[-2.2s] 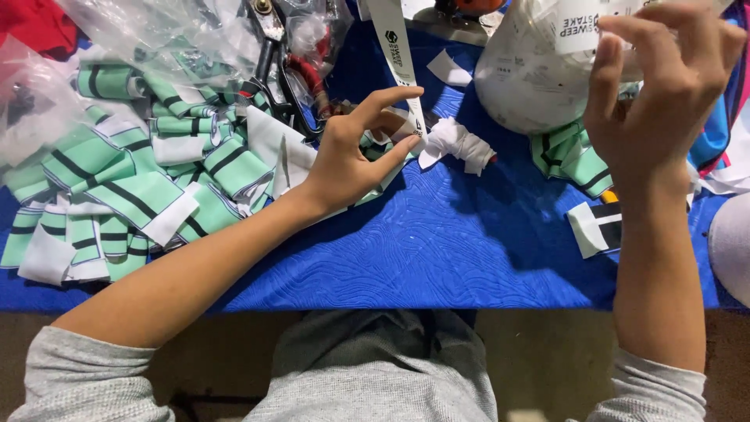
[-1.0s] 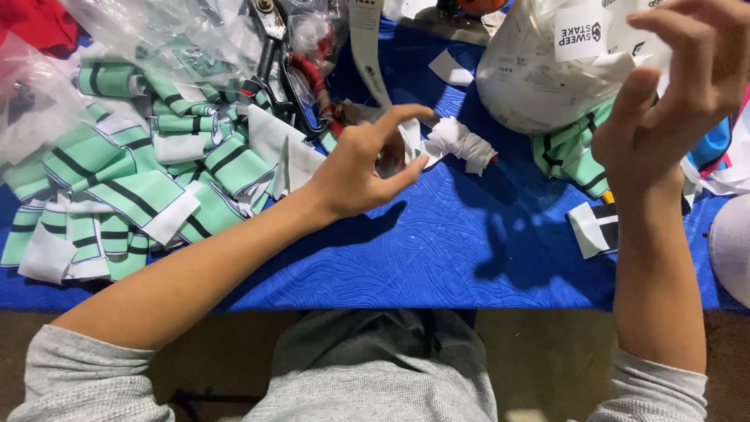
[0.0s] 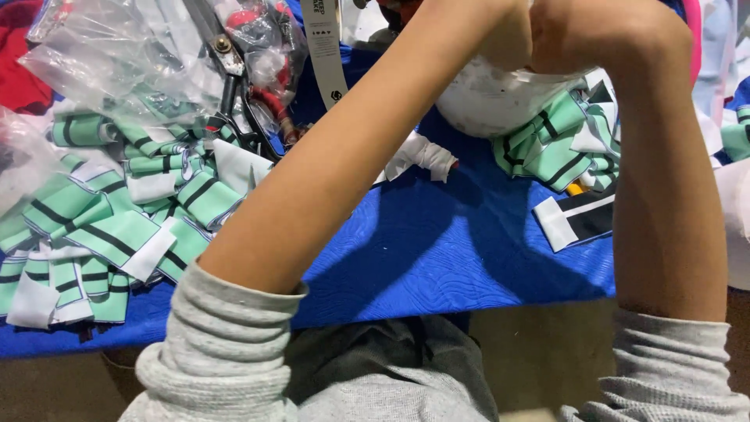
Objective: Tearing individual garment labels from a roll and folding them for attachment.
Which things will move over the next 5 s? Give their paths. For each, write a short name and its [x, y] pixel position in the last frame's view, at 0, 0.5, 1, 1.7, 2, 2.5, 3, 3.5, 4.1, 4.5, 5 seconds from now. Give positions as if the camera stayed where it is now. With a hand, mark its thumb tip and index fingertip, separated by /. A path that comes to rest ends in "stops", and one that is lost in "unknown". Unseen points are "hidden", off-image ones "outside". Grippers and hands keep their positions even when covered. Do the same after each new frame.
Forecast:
long white printed label ribbon: [328, 64] [328, 64] [328, 64] [335, 98] [335, 98] [358, 96] [350, 126] [357, 120] [342, 135] [369, 127] [361, 126]
thread snips wrapped in white cloth: [424, 155] [424, 155] [424, 155] [424, 155] [404, 152] [429, 144] [415, 190] [432, 161] [416, 203] [438, 152] [432, 156]
left hand: [516, 52]/[494, 59] [521, 43]/outside [504, 22]/[504, 6] [348, 138]/[331, 109] [350, 142]/[340, 108] [379, 143]/[373, 102] [338, 106]/[326, 81] [354, 126]/[342, 96] [338, 108]/[324, 86] [382, 150]/[366, 100] [367, 141]/[351, 104]
right hand: [539, 54]/[543, 60] outside [532, 27]/[545, 19] [523, 99]/[557, 35] [410, 168]/[412, 133] [390, 153]/[398, 150] [380, 219]/[414, 214] [390, 173]/[398, 180] [389, 238]/[390, 233] [396, 163]/[398, 166] [390, 164]/[392, 169]

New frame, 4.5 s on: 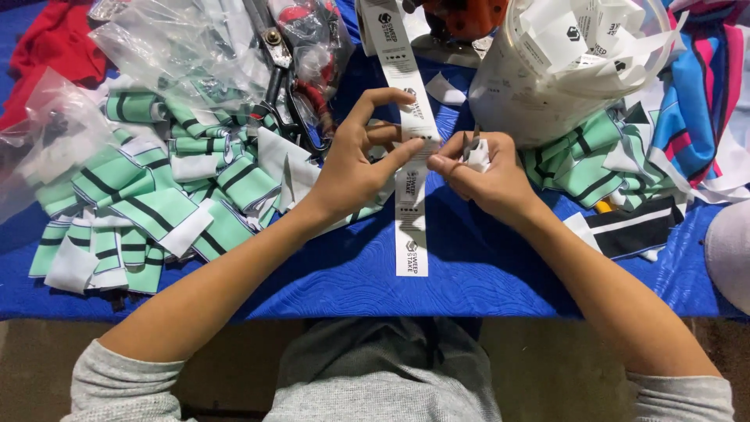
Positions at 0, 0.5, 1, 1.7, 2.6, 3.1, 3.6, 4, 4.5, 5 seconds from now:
long white printed label ribbon: [415, 123] [406, 121] [399, 121] [407, 119] [415, 129] stops
thread snips wrapped in white cloth: [475, 154] [469, 157] [455, 189] [454, 159] [450, 178] stops
left hand: [424, 146]/[414, 97] [410, 137]/[398, 99] [406, 136]/[401, 113] [407, 137]/[413, 101] [407, 150]/[419, 114] [411, 154]/[424, 115] stops
right hand: [432, 161]/[433, 164] [427, 161]/[428, 167] [417, 210]/[406, 202] [457, 124]/[417, 154] [437, 154]/[412, 159] [435, 153]/[418, 172] [433, 155]/[418, 175] [435, 155]/[417, 170] [433, 157]/[414, 167] [432, 155]/[413, 164]

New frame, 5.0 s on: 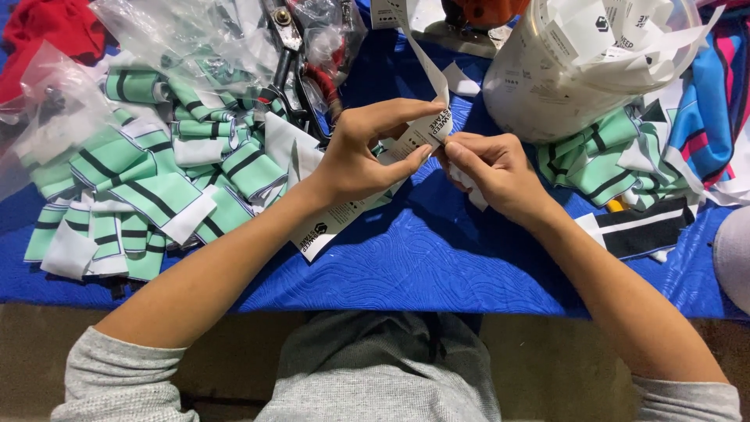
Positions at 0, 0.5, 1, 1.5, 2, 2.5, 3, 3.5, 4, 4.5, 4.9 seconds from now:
long white printed label ribbon: [438, 122] [438, 123] [438, 125] [437, 125] [437, 125] [439, 126] [440, 126] [441, 126] [441, 126] [421, 67] [399, 57]
thread snips wrapped in white cloth: [462, 175] [460, 174] [459, 174] [456, 174] [456, 174] [456, 174] [454, 174] [453, 175] [452, 175] [457, 165] [455, 149]
cut length of white labels: hidden hidden hidden hidden hidden hidden hidden hidden hidden [366, 193] [377, 170]
left hand: [430, 146]/[448, 101] [430, 150]/[446, 103] [428, 149]/[445, 105] [428, 150]/[445, 106] [429, 153]/[447, 105] [431, 153]/[447, 106] [432, 154]/[447, 110] [430, 154]/[447, 111] [431, 156]/[446, 111] [427, 136]/[436, 91] [424, 120]/[416, 68]
right hand: [446, 147]/[426, 155] [446, 145]/[434, 168] [446, 146]/[427, 156] [445, 147]/[427, 152] [446, 146]/[427, 146] [445, 145]/[425, 149] [443, 143]/[432, 165] [442, 141]/[444, 175] [439, 139]/[445, 179] [453, 132]/[440, 154] [416, 177]/[420, 167]

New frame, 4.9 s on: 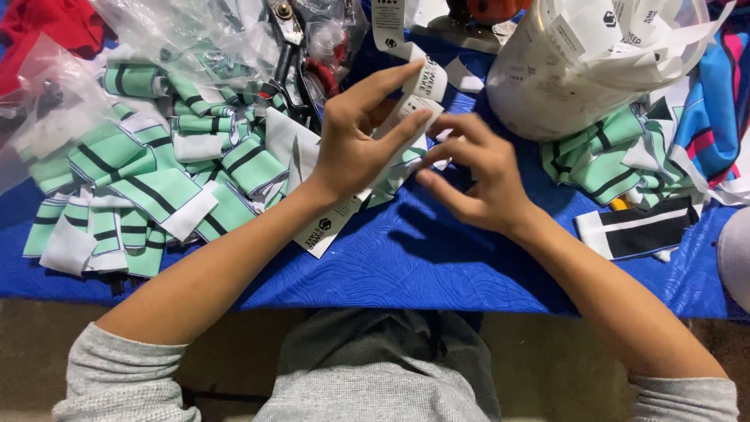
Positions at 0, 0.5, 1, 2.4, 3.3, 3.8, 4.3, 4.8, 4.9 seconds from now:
long white printed label ribbon: [404, 50] [390, 42] stops
cut length of white labels: [381, 166] [449, 100] [440, 119] [431, 111] [441, 106] [442, 173] [430, 159] outside [712, 30]
left hand: [429, 116]/[422, 63] [434, 135]/[434, 128] [443, 134]/[446, 128] [435, 130]/[391, 67] [440, 139]/[439, 123] [431, 138]/[439, 134] [438, 140]/[446, 115] [526, 158]/[544, 120] [575, 151]/[609, 83]
right hand: [420, 174]/[424, 164] [490, 116]/[476, 82] [439, 141]/[444, 142] [436, 155]/[455, 109] [446, 143]/[476, 74] [487, 150]/[490, 80] [448, 149]/[450, 136] outside [704, 46]/[724, 44]

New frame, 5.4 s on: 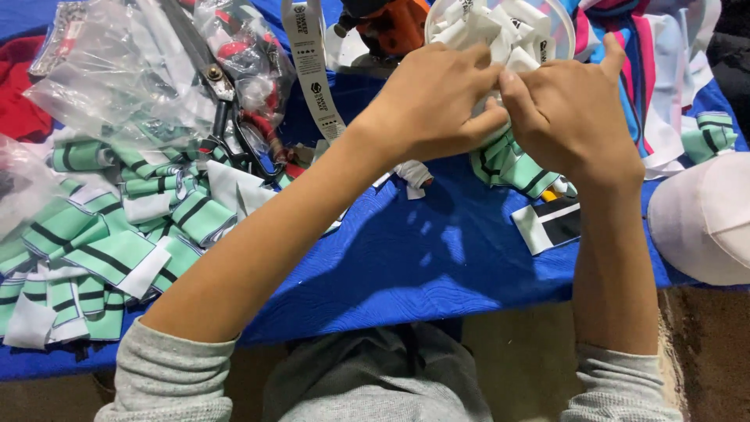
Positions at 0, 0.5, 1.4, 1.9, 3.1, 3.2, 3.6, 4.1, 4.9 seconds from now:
long white printed label ribbon: [313, 76] [306, 58] [328, 110] [351, 114] [327, 113] [334, 116] [334, 116] [331, 119] [341, 124]
thread snips wrapped in white cloth: [411, 173] [411, 173] [398, 137] [408, 150] [392, 153] [392, 155] [391, 170] [388, 178] [393, 196]
left hand: [502, 103]/[487, 90] [360, 147]/[363, 122] [358, 208]/[350, 212] [331, 154]/[307, 134] [326, 158]/[329, 133] [330, 163]/[332, 131] [334, 167]/[332, 126] [335, 171]/[334, 132] [340, 201]/[347, 161]
right hand: [507, 72]/[543, 130] [516, 109]/[577, 4] [393, 153]/[396, 138] [361, 165]/[372, 167] [365, 157]/[358, 160] [364, 158]/[369, 168] [367, 147]/[373, 180] [364, 160]/[361, 184] [370, 186]/[347, 186]

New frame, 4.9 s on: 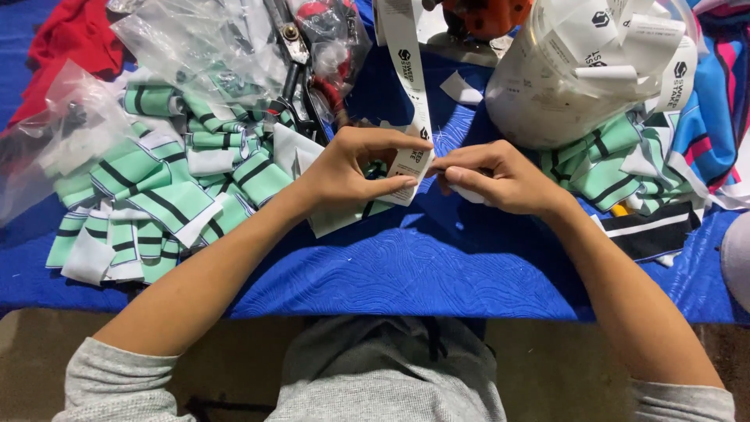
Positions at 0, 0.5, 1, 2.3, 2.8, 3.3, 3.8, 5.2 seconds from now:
long white printed label ribbon: [417, 103] [423, 105] [425, 108] [427, 111] [409, 115] [411, 114] [426, 115] [431, 116]
left hand: [414, 183]/[430, 142] [424, 178]/[440, 136] [425, 182]/[443, 140] [425, 183]/[444, 141] [423, 145]/[422, 101] [424, 143]/[422, 99] [429, 170]/[443, 127] [427, 180]/[445, 142]
right hand: [447, 172]/[420, 169] [443, 160]/[448, 192] [444, 167]/[435, 184] [440, 167]/[440, 192] [444, 151]/[432, 169] [433, 180]/[413, 168] [450, 157]/[437, 171] [447, 168]/[431, 175]

